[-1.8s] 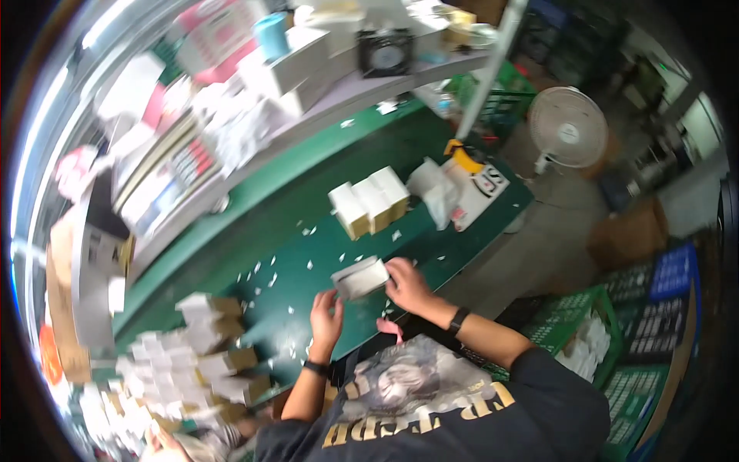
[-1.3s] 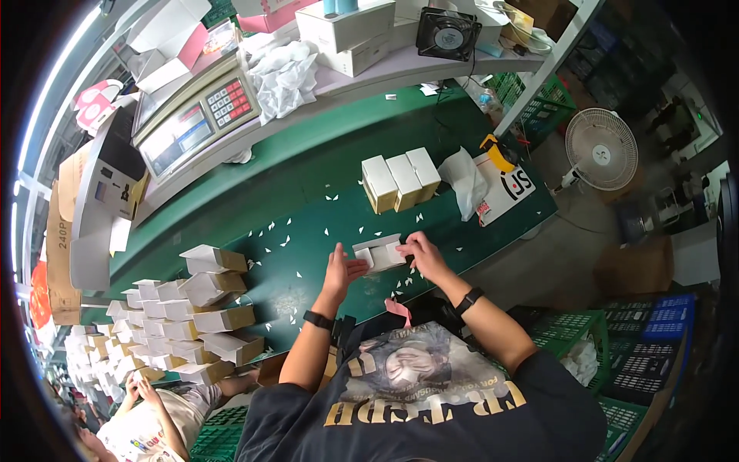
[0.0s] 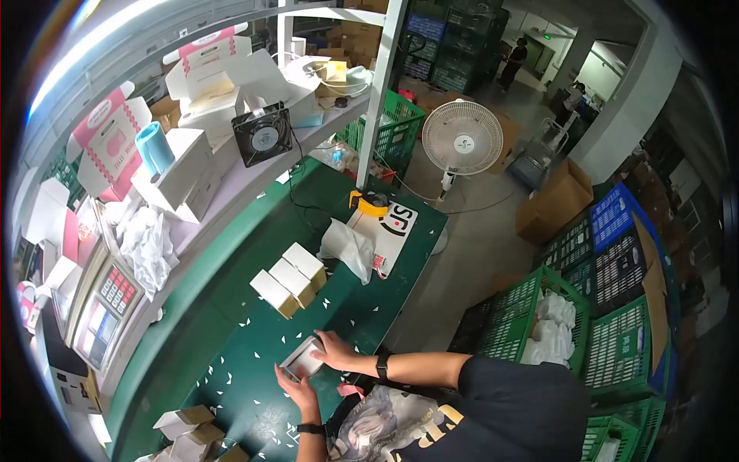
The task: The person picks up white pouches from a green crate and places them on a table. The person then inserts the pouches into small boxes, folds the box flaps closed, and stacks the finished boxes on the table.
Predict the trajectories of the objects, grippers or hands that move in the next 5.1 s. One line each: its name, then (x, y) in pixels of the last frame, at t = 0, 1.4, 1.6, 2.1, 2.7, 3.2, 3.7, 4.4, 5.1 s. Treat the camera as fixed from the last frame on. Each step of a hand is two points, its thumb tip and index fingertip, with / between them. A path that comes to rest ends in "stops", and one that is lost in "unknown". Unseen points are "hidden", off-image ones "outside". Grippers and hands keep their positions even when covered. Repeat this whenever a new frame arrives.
small white and gold box: (303, 359) (305, 360) (307, 361) (307, 362) (312, 359) (309, 363) (314, 360) (317, 354) (334, 366)
left hand: (296, 371)/(279, 362) (304, 370)/(291, 358) (312, 373)/(301, 356) (316, 373)/(302, 353) (318, 371)/(313, 362) (289, 365)/(278, 358) (327, 376)/(300, 358) (326, 374)/(302, 356) (335, 377)/(317, 352)
right hand: (310, 351)/(313, 331) (323, 356)/(311, 345) (326, 360)/(311, 353) (327, 365)/(310, 354) (336, 368)/(331, 364) (333, 369)/(332, 364) (318, 361)/(327, 372) (321, 366)/(329, 371) (344, 365)/(330, 343)

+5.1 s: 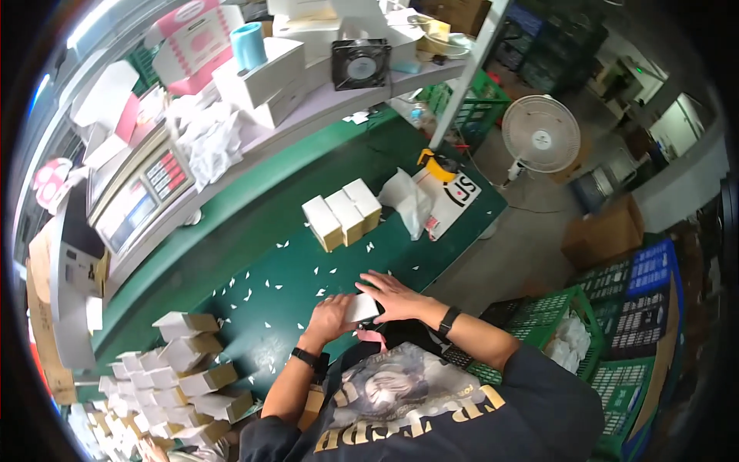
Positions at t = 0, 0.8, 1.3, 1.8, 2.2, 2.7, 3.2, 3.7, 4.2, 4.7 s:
small white and gold box: (361, 308) (308, 262) (300, 237) stops
small white and gold box: (225, 404) (225, 404) (225, 404) (225, 404) (220, 413) (302, 331) (326, 301) stops
white pouch: (406, 201) (406, 201) (406, 201) (406, 201) (406, 201) (406, 201) (405, 198) (407, 239) (407, 237) (410, 244)
left hand: (355, 322)/(346, 292) (310, 281)/(295, 281) (295, 245)/(292, 244) (229, 371)/(217, 373) (231, 416)/(231, 418) (320, 327)/(311, 319) (364, 300)/(354, 292) (414, 261)/(402, 265) (399, 258)/(391, 269) (391, 270)/(390, 282)
right hand: (369, 312)/(364, 286) (317, 288)/(322, 256) (443, 281)/(440, 280) (442, 283)/(441, 283) (423, 308)/(422, 308) (409, 286)/(411, 286) (410, 230)/(418, 226) (407, 249)/(412, 255) (408, 267)/(400, 257) (441, 250)/(446, 242)

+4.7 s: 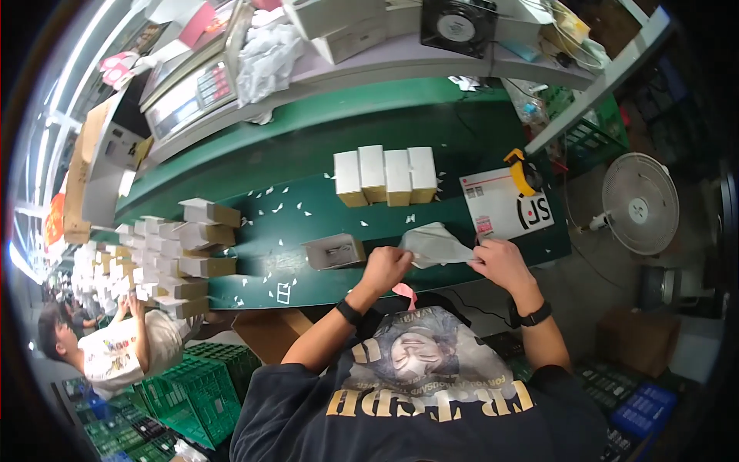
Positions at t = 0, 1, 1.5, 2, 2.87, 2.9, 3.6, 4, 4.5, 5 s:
white pouch: (434, 245) (417, 244) (417, 273) (412, 272) (428, 239) (429, 240) (423, 254) (429, 229) (419, 233) (437, 244)
left hand: (411, 256)/(405, 266) (413, 247)/(402, 247) (430, 233)/(420, 240) (441, 243)/(429, 250) (409, 258)/(395, 266) (408, 261)/(395, 269) (384, 246)/(369, 255) (410, 235)/(389, 209) (415, 239)/(405, 226) (430, 259)/(428, 234)
right hand: (471, 265)/(482, 261) (420, 297)/(419, 277) (427, 265)/(432, 246) (433, 254)/(438, 249) (433, 268)/(437, 253) (430, 268)/(432, 252) (457, 265)/(464, 256) (456, 243)/(465, 234) (431, 247)/(439, 221) (448, 245)/(455, 216)

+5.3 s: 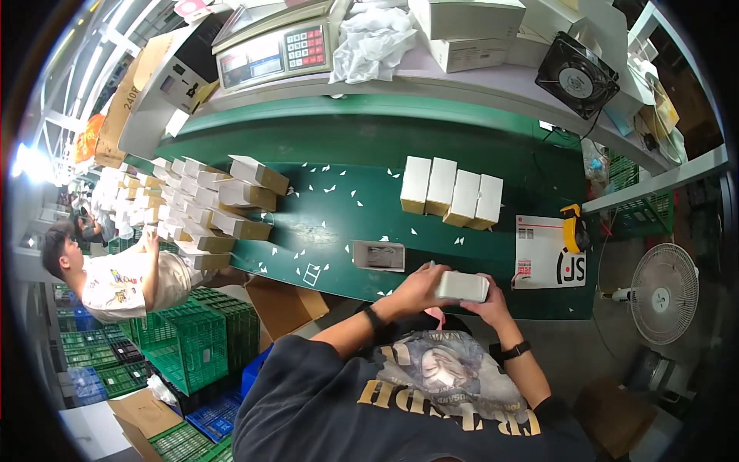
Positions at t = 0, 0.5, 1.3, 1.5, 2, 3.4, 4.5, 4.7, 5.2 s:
white pouch: (461, 286) (379, 282) (392, 255) (391, 252) hidden (381, 248) hidden hidden hidden
left hand: (449, 302)/(451, 271) (370, 262)/(363, 246) (373, 260)/(368, 235) (370, 256)/(368, 242) (368, 263)/(367, 255) (333, 215)/(335, 210) (370, 259)/(370, 239) (372, 258)/(373, 236) (372, 262)/(378, 242)
right hand: (463, 303)/(472, 276) (393, 273)/(406, 248) (407, 242)/(409, 243) (401, 247)/(410, 246) (392, 269)/(397, 248) (390, 264)/(389, 248) (398, 257)/(401, 237) (395, 257)/(391, 240) (393, 260)/(384, 242)

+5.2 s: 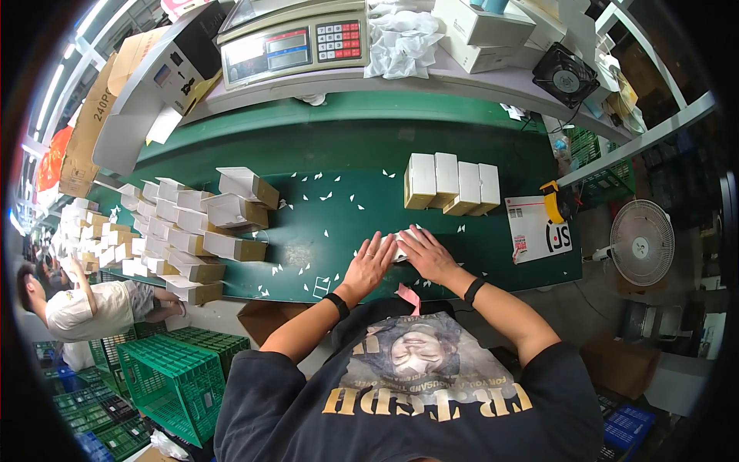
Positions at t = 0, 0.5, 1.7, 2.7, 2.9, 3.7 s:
left hand: (388, 262)/(393, 240) (385, 260)/(389, 240) (412, 268)/(386, 237) (415, 271)/(390, 237) (415, 271)/(389, 238) (411, 261)/(386, 237)
right hand: (409, 255)/(398, 240) (409, 250)/(397, 239) (404, 252)/(406, 258) (412, 257)/(421, 267) (412, 257)/(420, 268) (419, 251)/(420, 261)

